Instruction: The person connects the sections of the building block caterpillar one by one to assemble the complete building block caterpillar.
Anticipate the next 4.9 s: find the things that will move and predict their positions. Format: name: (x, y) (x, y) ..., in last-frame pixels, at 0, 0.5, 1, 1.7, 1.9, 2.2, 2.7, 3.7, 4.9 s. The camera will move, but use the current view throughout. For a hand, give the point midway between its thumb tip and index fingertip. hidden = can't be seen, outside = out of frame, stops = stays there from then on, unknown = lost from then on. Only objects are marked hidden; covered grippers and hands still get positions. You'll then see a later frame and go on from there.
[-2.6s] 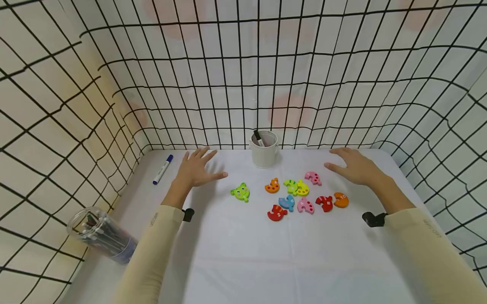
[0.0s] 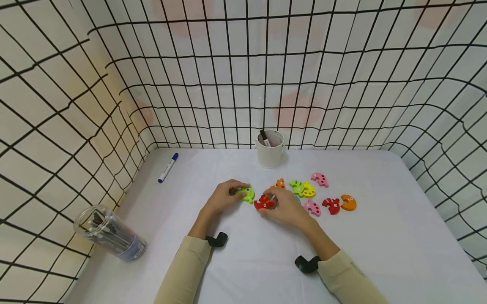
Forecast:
red caterpillar block: (264, 203) (257, 201) (256, 202) (255, 203) (254, 202) (252, 201) (252, 201) (251, 201) (249, 198)
orange dotted caterpillar block: (280, 183) (280, 183) (280, 183) (280, 183) (277, 187) (278, 187) (278, 189) (272, 197) (257, 204)
right hand: (264, 203) (257, 201) (256, 202) (264, 193) (275, 188) (280, 185) (279, 188) (273, 196) (259, 204)

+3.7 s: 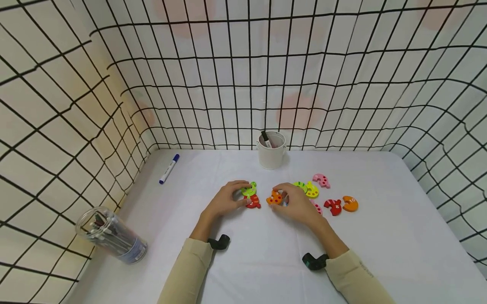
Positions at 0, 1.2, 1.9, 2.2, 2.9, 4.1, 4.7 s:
orange dotted caterpillar block: (275, 198) (260, 205) stops
right hand: (274, 197) (261, 206) (274, 202) (295, 195) (301, 188) (300, 188) (312, 202)

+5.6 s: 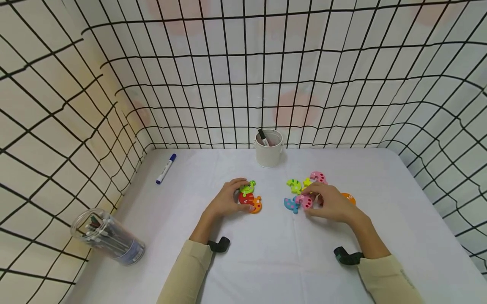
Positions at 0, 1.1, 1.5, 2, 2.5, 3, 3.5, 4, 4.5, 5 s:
pink dotted caterpillar block: (304, 201) (263, 198) stops
green dotted caterpillar block: (294, 185) (294, 185) (294, 185) (294, 185) (294, 187) (294, 186) (295, 185) (294, 185) (278, 189) (268, 192)
right hand: (306, 204) (265, 198) (264, 199) (264, 201) (290, 188) (294, 186) (296, 187) (295, 185) (281, 189) (270, 193)

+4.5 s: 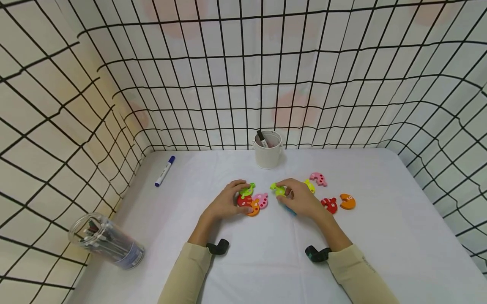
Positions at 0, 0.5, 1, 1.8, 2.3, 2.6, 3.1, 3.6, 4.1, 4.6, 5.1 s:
green dotted caterpillar block: (278, 190) (267, 194) stops
blue caterpillar block: (290, 209) (290, 209) (290, 209) (290, 209) (292, 204) (294, 204) (295, 205) (294, 204) (284, 199) (277, 200) (276, 201)
right hand: (280, 191) (269, 195) (270, 195) (284, 193) (295, 203) (298, 205) (300, 206) (298, 204) (287, 199) (280, 199) (280, 201)

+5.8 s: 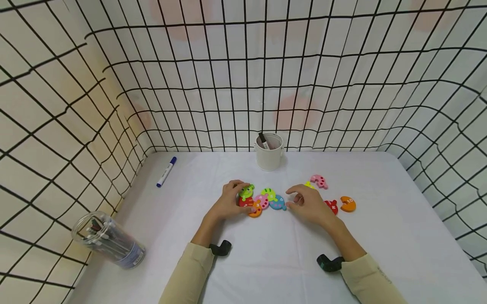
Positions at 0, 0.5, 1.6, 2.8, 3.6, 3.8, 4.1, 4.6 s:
yellow caterpillar block: (310, 186) (309, 191) (304, 194) (286, 203) stops
right hand: (290, 198) (310, 192) (307, 194) (290, 203) (288, 202) (288, 202) (295, 200) (328, 205)

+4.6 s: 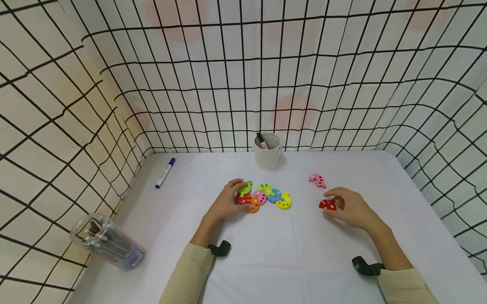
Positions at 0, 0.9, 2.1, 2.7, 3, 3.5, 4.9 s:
red caterpillar block: (328, 204) (325, 205) (306, 192) (292, 191) stops
right hand: (326, 204) (326, 207) (307, 194) (293, 194) (291, 196) (291, 197) (319, 184)

